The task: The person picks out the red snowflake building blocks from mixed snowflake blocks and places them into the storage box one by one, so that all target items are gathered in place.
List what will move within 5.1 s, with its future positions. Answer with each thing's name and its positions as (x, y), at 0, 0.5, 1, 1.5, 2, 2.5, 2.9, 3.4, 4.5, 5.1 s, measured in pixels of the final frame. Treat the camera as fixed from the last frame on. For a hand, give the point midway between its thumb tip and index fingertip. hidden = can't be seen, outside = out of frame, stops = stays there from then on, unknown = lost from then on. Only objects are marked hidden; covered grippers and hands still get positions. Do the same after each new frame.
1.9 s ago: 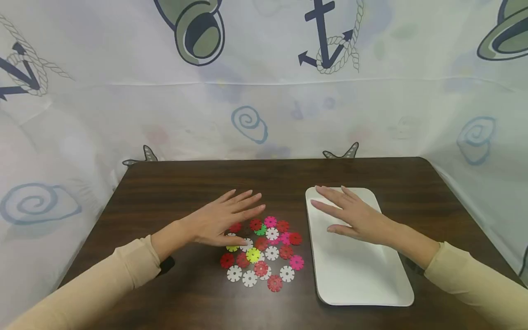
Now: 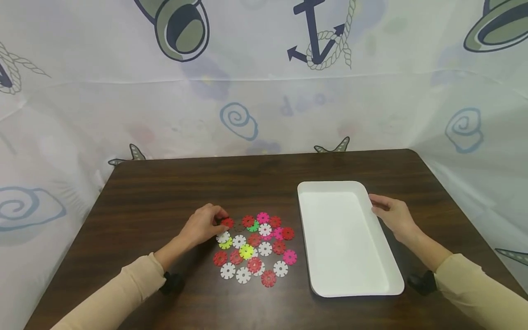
red snowflake block: (228, 223) (227, 221) (228, 221) (238, 214) (264, 207) (318, 200) (344, 195) (356, 193) (349, 202) (348, 202)
left hand: (221, 223) (221, 222) (221, 219) (231, 212) (257, 206) (311, 199) (335, 193) (347, 190) (339, 198) (338, 193)

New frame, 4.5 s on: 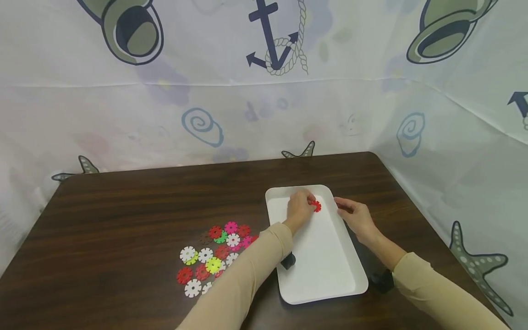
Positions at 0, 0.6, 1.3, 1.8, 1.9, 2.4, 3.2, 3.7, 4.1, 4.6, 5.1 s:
left hand: (307, 203) (306, 198) (281, 203) (242, 221) (234, 224) (204, 239) (176, 267) (179, 271) stops

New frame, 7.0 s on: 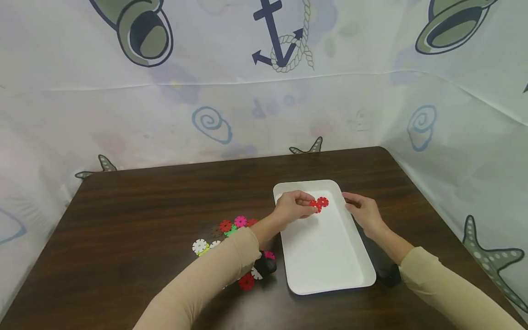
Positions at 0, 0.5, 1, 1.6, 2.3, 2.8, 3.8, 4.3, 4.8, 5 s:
red snowflake block: (315, 206) (330, 212) stops
left hand: (308, 206) (323, 210) (323, 212) (321, 212) (322, 207) (316, 204) (257, 205) (220, 222) (209, 223) (210, 222)

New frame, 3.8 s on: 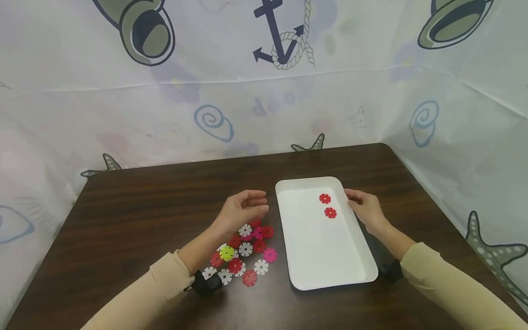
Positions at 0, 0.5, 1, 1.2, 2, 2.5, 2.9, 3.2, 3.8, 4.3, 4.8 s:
red snowflake block: (228, 223) (228, 223) (228, 223) (228, 223) (228, 222) (228, 222) (229, 222) (229, 223) (229, 222) (244, 217) (287, 215)
left hand: (259, 202) (223, 219) (212, 220) (213, 219) (221, 220) (222, 222) (223, 223) (224, 224) (224, 223) (239, 217) (281, 215)

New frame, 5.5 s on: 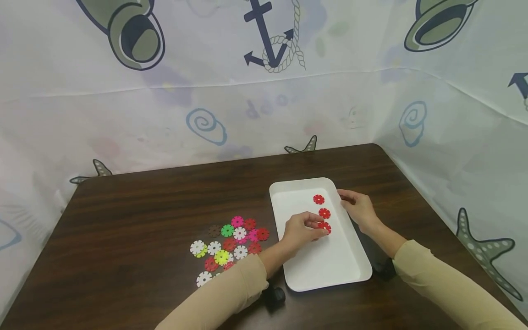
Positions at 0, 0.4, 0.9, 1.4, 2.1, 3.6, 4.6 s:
left hand: (319, 226) (324, 228) (324, 222) (326, 222) (325, 225) (306, 216) (247, 228)

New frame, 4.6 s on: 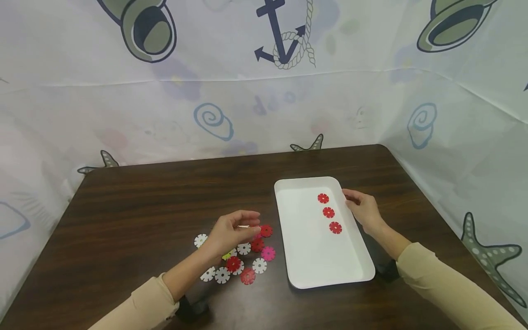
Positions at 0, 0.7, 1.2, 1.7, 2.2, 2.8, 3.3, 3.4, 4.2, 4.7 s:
red snowflake block: (215, 258) (215, 258) (215, 258) (214, 258) (215, 257) (212, 258) (210, 257) (210, 257) (266, 237) (325, 239)
left hand: (253, 223) (216, 241) (209, 252) (210, 256) (211, 258) (209, 258) (206, 257) (206, 256) (266, 237) (318, 238)

